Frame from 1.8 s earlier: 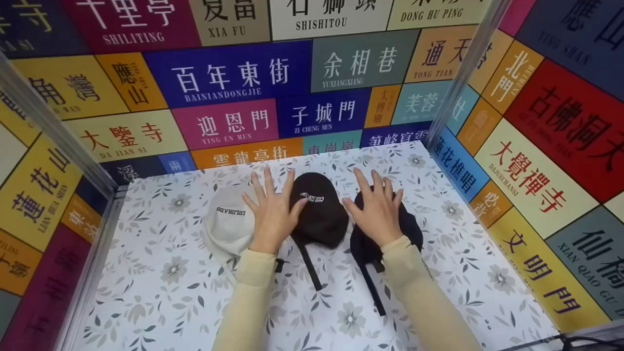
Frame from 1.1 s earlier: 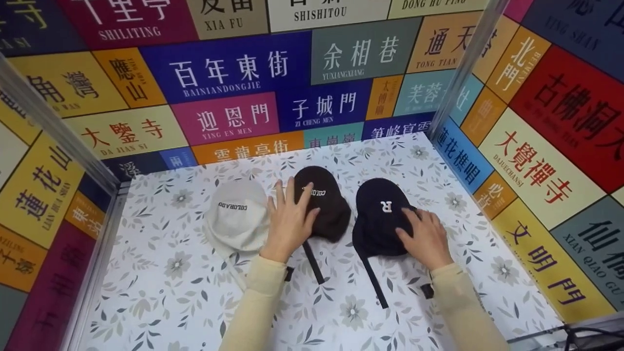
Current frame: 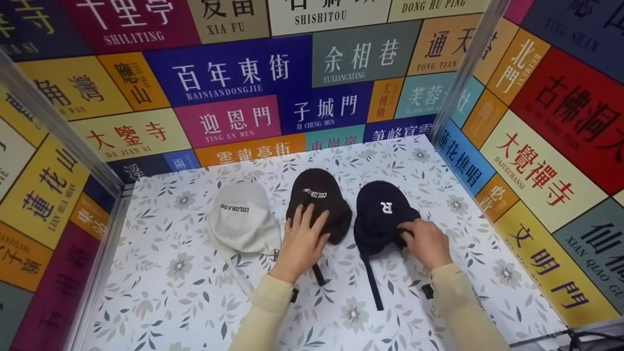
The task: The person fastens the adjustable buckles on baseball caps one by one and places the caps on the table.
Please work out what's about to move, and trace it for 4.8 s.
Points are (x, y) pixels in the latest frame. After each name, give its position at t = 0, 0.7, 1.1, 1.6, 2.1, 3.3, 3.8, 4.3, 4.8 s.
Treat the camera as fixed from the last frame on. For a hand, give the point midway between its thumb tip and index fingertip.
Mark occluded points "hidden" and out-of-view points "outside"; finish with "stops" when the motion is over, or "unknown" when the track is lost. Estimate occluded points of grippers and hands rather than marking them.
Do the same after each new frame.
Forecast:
navy baseball cap with white R: (383, 217) (380, 205) (383, 193) (382, 183) (365, 186) (307, 222) (300, 219) (298, 217) (303, 218)
left hand: (333, 218) (326, 213) (321, 211) (316, 212) (309, 211) (308, 223) (329, 233) (313, 238) (312, 232)
right hand: (404, 225) (406, 186) (411, 172) (416, 161) (402, 157) (323, 189) (321, 183) (322, 182) (325, 179)

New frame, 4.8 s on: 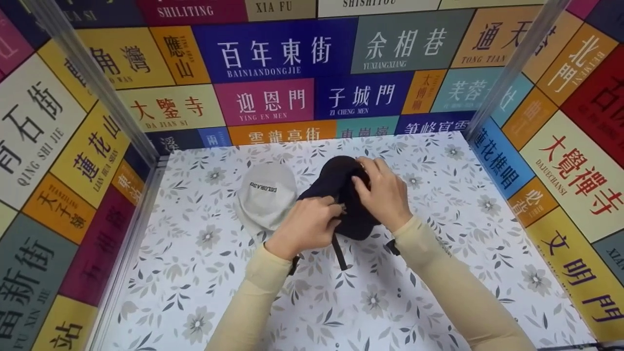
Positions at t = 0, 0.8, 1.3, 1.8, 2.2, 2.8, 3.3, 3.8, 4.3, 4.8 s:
left hand: (343, 214) (328, 211) (326, 212) (325, 209) (331, 209) (341, 211) (338, 203) (338, 189) (346, 194) (348, 194)
right hand: (360, 164) (347, 199) (351, 207) (345, 205) (347, 204) (356, 198) (365, 190) (368, 186) (365, 189) (362, 190)

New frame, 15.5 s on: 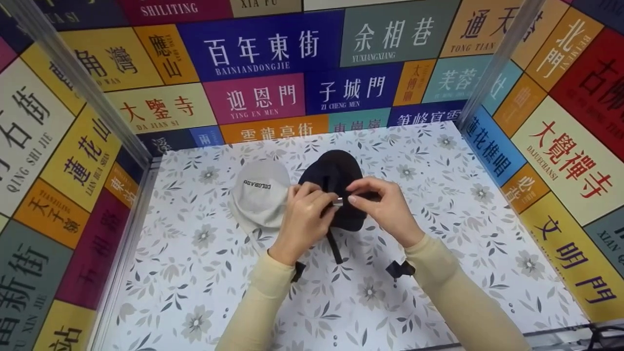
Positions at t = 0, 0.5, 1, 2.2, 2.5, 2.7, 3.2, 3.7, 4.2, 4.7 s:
navy baseball cap with white R: (328, 190) (328, 189) (328, 189) (329, 190) (329, 191) (331, 190) (333, 191) (328, 192) (326, 203) (332, 202)
left hand: (343, 196) (345, 196) (345, 198) (344, 200) (344, 200) (344, 200) (346, 203) (343, 206) (342, 212) (337, 205)
right hand: (355, 189) (348, 189) (347, 192) (346, 194) (348, 192) (351, 183) (340, 155) (323, 166) (323, 179) (329, 182)

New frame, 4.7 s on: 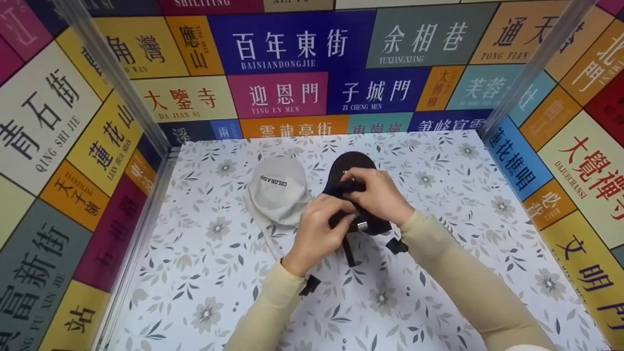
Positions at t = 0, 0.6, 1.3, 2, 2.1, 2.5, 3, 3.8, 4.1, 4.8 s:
navy baseball cap with white R: (353, 205) (359, 197) (383, 175) (409, 155) (409, 155) (415, 155) (422, 158) (421, 177) (422, 182) (424, 185)
right hand: (350, 184) (360, 170) (394, 147) (425, 132) (427, 131) (435, 131) (442, 135) (442, 160) (440, 175) (434, 196)

